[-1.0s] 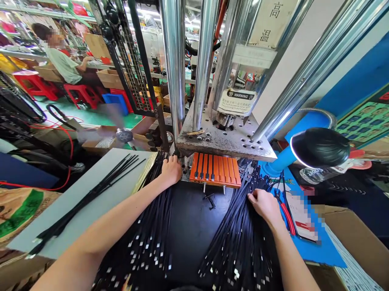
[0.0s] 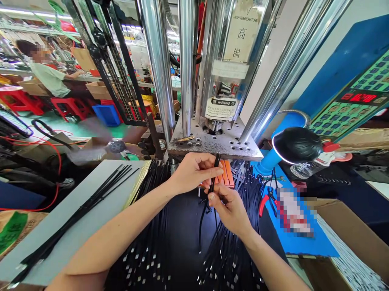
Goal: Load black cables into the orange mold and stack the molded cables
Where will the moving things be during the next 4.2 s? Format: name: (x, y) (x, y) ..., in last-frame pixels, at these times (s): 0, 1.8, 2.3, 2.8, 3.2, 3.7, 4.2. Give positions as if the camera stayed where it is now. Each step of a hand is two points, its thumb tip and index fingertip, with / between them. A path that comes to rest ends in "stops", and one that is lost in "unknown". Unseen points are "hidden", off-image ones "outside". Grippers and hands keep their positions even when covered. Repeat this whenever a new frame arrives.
black flat cable: (203, 214) hidden (212, 171) (212, 171) hidden hidden hidden
black flat cable: (215, 210) (217, 173) (217, 171) (217, 171) hidden hidden hidden
black flat cable: hidden hidden hidden (169, 210) (219, 211) (240, 197) (243, 168)
black flat cable: hidden hidden hidden (238, 208) (240, 204) (250, 190) (246, 166)
right hand: (208, 195)/(207, 202) (223, 167)/(224, 170) (243, 192)/(247, 200) (226, 189)/(220, 187) (235, 172)/(242, 176) (250, 190)/(239, 208) (225, 181)/(228, 186)

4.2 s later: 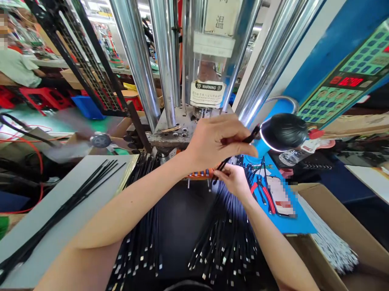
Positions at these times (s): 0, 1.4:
black flat cable: (230, 158) (211, 157)
black flat cable: (233, 156) (217, 157)
left hand: (263, 143)/(242, 144) (222, 188)/(221, 163)
right hand: (214, 172)/(217, 176) (223, 161)/(220, 159)

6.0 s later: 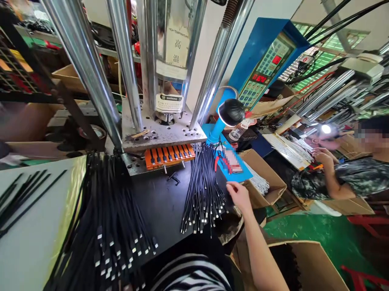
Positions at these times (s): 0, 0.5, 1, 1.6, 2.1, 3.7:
right hand: (229, 186)/(227, 185) (220, 181)/(217, 183) (218, 186)/(220, 189) (206, 167)/(212, 170) (209, 162)/(213, 160) (163, 188)/(158, 188)

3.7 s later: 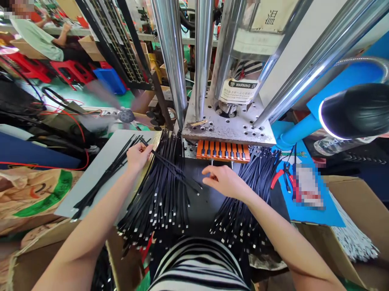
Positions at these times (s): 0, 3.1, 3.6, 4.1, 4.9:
black flat cable: (173, 170) (155, 159) stops
bunch of molded black cables: hidden (224, 147) (215, 181) (113, 175) (131, 179)
left hand: (153, 145)/(148, 153) (236, 127)/(233, 127) (229, 179)/(227, 182) (126, 173)/(134, 168) (159, 161)/(160, 162)
right hand: (205, 178)/(201, 176) (264, 146)/(261, 140) (239, 151)/(234, 153) (224, 149)/(225, 156) (181, 172)/(182, 178)

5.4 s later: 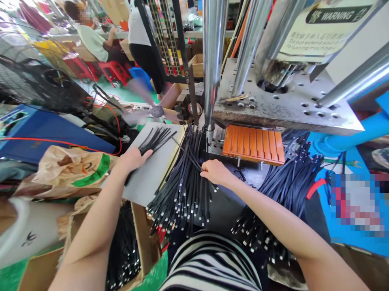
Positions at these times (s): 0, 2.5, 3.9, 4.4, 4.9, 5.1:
black flat cable: (194, 162) (230, 139) hidden hidden (239, 138) (239, 138)
black flat cable: hidden hidden (257, 181) (255, 141) (235, 157) (249, 157)
black flat cable: hidden hidden (297, 186) (287, 132) (286, 138) (282, 145)
left hand: (151, 150)/(137, 152) (227, 123)/(225, 121) (310, 149)/(291, 158) (345, 96)/(308, 94) (237, 167)/(250, 156) (241, 169)/(250, 152)
right hand: (203, 172)/(205, 175) (273, 144)/(275, 146) (283, 162)/(279, 174) (248, 138)/(254, 148) (248, 133)/(246, 137) (251, 135)/(246, 135)

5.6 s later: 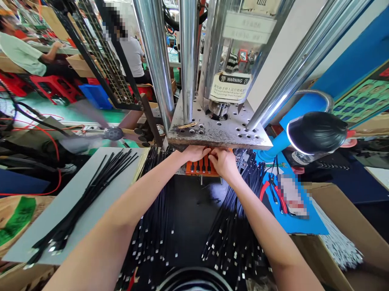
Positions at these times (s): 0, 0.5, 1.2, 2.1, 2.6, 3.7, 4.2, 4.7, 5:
black flat cable: hidden hidden (151, 199) (223, 176) (227, 160) (220, 161) (215, 159) stops
black flat cable: hidden hidden (234, 201) (228, 176) (234, 160) (226, 162) (220, 159) stops
black flat cable: hidden hidden hidden hidden hidden hidden hidden (165, 193) (177, 209)
black flat cable: hidden hidden hidden hidden hidden hidden hidden (248, 209) (233, 212)
left hand: (212, 148)/(210, 147) (213, 141)/(212, 135) (183, 166)/(182, 167) (263, 138)/(247, 138) (281, 153)/(262, 151) unknown
right hand: (210, 155)/(211, 156) (229, 154)/(227, 153) (229, 177)/(230, 181) (206, 205)/(204, 204) (221, 161)/(223, 169) (219, 156)/(222, 158) (251, 174)/(252, 180) (250, 179)/(250, 181) (231, 213)/(228, 209)

